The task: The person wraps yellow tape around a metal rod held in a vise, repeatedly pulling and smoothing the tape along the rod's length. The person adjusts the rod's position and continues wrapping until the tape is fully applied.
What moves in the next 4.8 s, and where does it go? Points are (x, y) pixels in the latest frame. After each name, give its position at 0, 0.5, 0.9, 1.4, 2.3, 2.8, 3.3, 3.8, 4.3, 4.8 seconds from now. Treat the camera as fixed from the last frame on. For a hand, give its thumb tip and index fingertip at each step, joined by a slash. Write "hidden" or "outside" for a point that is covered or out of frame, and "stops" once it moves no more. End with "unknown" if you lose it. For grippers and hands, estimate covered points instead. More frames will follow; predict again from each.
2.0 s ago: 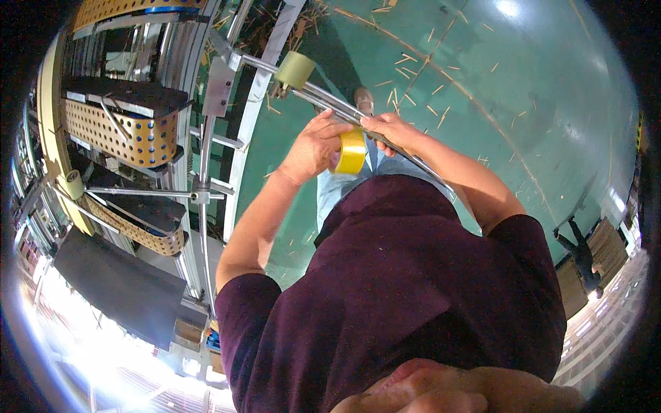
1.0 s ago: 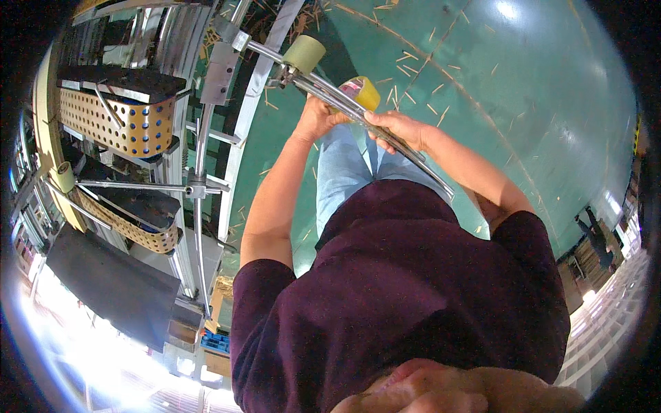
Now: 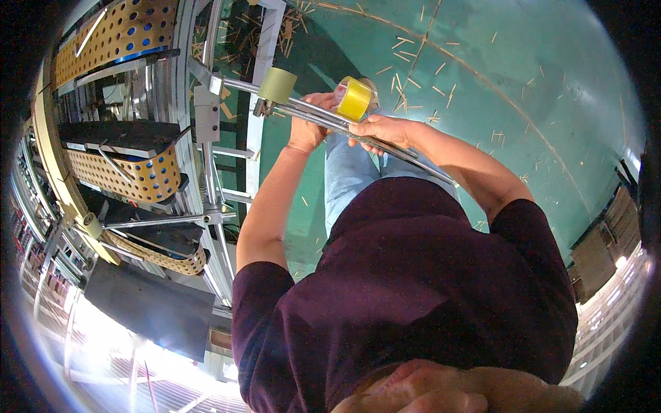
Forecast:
yellow tape roll: (353, 99) (340, 95) (318, 108) (304, 144) (317, 149) (323, 151) (332, 130) (340, 103) (332, 90) (336, 89)
bundle of metal rods with green roller: (339, 124) (330, 119) (312, 135) (324, 125) (339, 111) (347, 111) (341, 114) (343, 114) (332, 117) (329, 121)
left hand: (338, 120)/(339, 102) (325, 131)/(314, 119) (320, 118)/(303, 104) (289, 152)/(299, 128) (333, 135)/(335, 130) (338, 126)/(328, 127) (339, 121)/(333, 113) (337, 118)/(332, 94) (325, 124)/(312, 102) (345, 88)/(311, 55)
right hand: (350, 127)/(357, 143) (344, 128)/(345, 135) (325, 137)/(326, 144) (330, 130)/(328, 134) (356, 122)/(358, 126) (365, 119)/(366, 124) (356, 113)/(363, 131) (354, 111)/(362, 131) (341, 117)/(346, 130) (335, 119)/(337, 129)

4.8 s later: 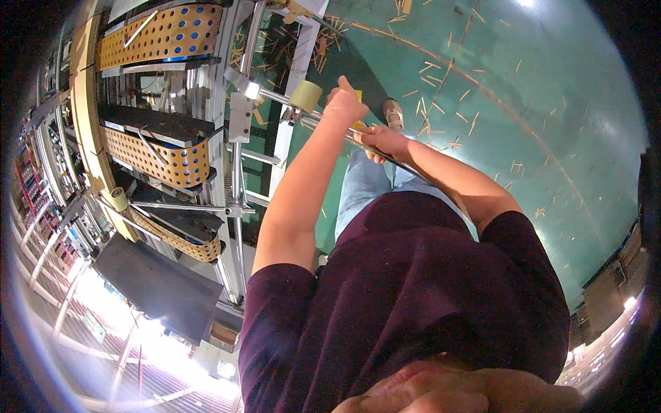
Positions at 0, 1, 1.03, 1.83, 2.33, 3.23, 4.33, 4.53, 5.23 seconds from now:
yellow tape roll: (358, 107) (339, 137) (341, 135) (343, 124) (347, 89) (347, 80) (362, 68) (338, 75) (337, 146)
bundle of metal rods with green roller: (349, 135) (365, 113) (365, 114) (353, 122) (347, 118) (348, 113) (352, 110) (354, 114) (352, 106)
left hand: (367, 107)/(339, 74) (344, 137)/(334, 118) (345, 135)/(337, 116) (348, 119)/(344, 115) (353, 99)/(353, 97) (348, 98)/(349, 96) (361, 76)/(337, 48) (337, 96)/(304, 57) (342, 162)/(324, 123)
right hand: (355, 135)/(357, 144) (367, 111)/(379, 129) (367, 110)/(380, 129) (365, 122)/(381, 148) (362, 150)/(377, 152) (358, 113)/(348, 119) (355, 118)/(345, 111) (357, 115)/(350, 112) (352, 103)/(360, 111)

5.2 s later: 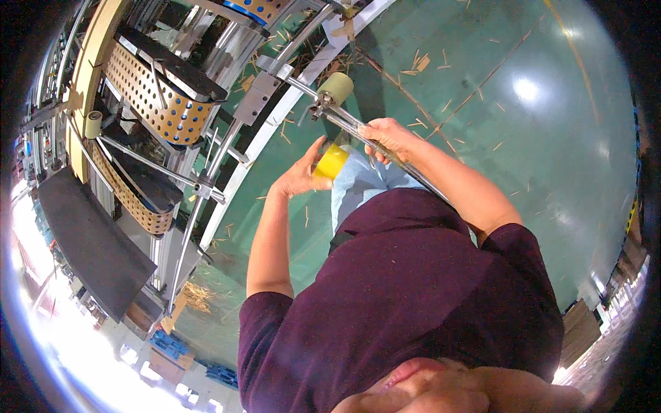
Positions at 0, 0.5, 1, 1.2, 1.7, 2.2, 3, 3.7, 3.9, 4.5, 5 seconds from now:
yellow tape roll: (332, 163) (356, 116) (343, 155) (348, 145) (360, 123) (364, 118) (359, 126) (365, 129) (365, 120) (376, 146) (373, 150)
bundle of metal rods with green roller: (358, 132) (357, 132) (357, 131) (358, 133) (358, 135) (357, 136) (354, 139) (346, 149) (343, 145) (346, 145) (342, 131)
left hand: (333, 179)/(325, 138) (355, 134)/(350, 116) (360, 141)/(353, 131) (352, 116)/(353, 118) (362, 133)/(360, 120) (370, 126)/(365, 113) (364, 136)/(353, 96) (352, 124)/(351, 117) (350, 118)/(352, 103) (346, 139)/(357, 118) (357, 145)/(355, 118)
right hand: (361, 129)/(363, 139) (361, 128)/(363, 139) (358, 136)/(364, 143) (356, 157)/(366, 148) (357, 160)/(368, 153) (354, 163)/(365, 156) (355, 138)/(350, 142) (345, 145)/(338, 142) (337, 165)/(344, 157) (352, 150)/(342, 143) (346, 148)/(343, 142)

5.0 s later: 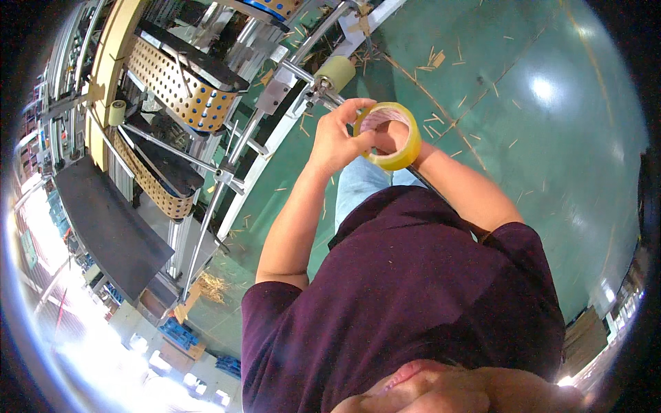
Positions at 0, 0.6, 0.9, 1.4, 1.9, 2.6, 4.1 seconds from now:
yellow tape roll: (387, 136) (326, 184) (311, 190) (308, 194) (309, 205) (310, 207) (338, 155)
bundle of metal rods with green roller: (358, 120) (347, 119) (332, 144) (338, 154) (343, 152) (327, 142) (374, 146)
left hand: (372, 132)/(370, 107) (333, 159)/(325, 150) (321, 161)/(321, 156) (332, 175)/(329, 168) (333, 180)/(329, 167) (330, 173)/(322, 156) (358, 158)/(356, 123)
right hand: (362, 136)/(359, 131) (348, 152)/(353, 139) (340, 176)/(343, 163) (355, 173)/(349, 187) (386, 215)/(396, 203) (395, 207)/(392, 192) (425, 208)/(421, 211)

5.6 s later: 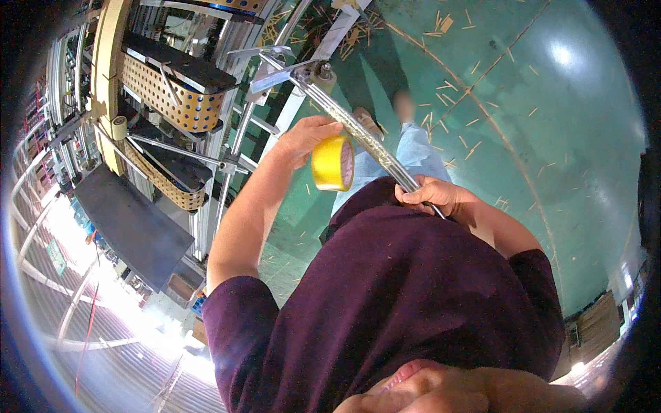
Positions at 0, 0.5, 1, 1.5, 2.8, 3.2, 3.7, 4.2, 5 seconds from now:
yellow tape roll: (333, 163) (347, 157) (352, 156) (366, 172) (358, 171) (321, 176) (287, 198) (275, 233) (271, 227)
bundle of metal rods with green roller: (365, 137) (372, 132) (372, 123) (385, 139) (345, 113) (329, 122) (297, 118) (269, 165) (247, 155)
left hand: (342, 125)/(342, 129) (357, 124)/(357, 129) (360, 124)/(364, 129) (377, 135)/(389, 131) (340, 120)/(348, 122) (283, 136)/(301, 133) (307, 165)/(313, 125) (281, 198)/(304, 164) (266, 197)/(288, 167)
right hand: (404, 197)/(407, 202) (418, 188)/(414, 192) (427, 219)/(432, 206) (437, 222)/(435, 215) (401, 191)/(406, 168) (394, 180)/(403, 164) (378, 203)/(387, 188) (399, 242)/(385, 224) (393, 239)/(399, 210)

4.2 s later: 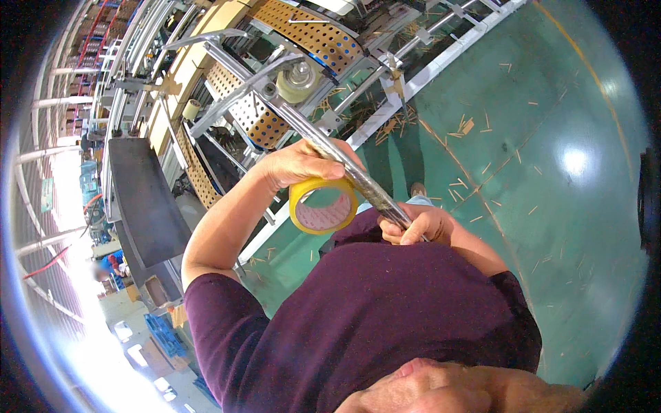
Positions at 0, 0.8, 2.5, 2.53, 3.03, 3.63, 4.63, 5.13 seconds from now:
yellow tape roll: (322, 204) (313, 210) (353, 193) (352, 191) (358, 180) (363, 178) (367, 181) (372, 188)
bundle of metal rods with green roller: (336, 158) (316, 153) (370, 152) (369, 151) (375, 141) (375, 141) (391, 147) (389, 146)
left hand: (344, 170)/(357, 165) (326, 177)/(341, 172) (373, 153)/(386, 158) (373, 149)/(384, 156) (375, 144)/(383, 151) (378, 143)/(388, 143) (388, 148)/(396, 149) (395, 154)/(402, 154)
right hand: (409, 244)/(399, 233) (402, 249)/(410, 229) (418, 225)/(398, 227) (416, 223)/(392, 223) (394, 217)/(396, 216) (402, 213)/(394, 207) (429, 205)/(407, 201) (405, 222)/(411, 217)

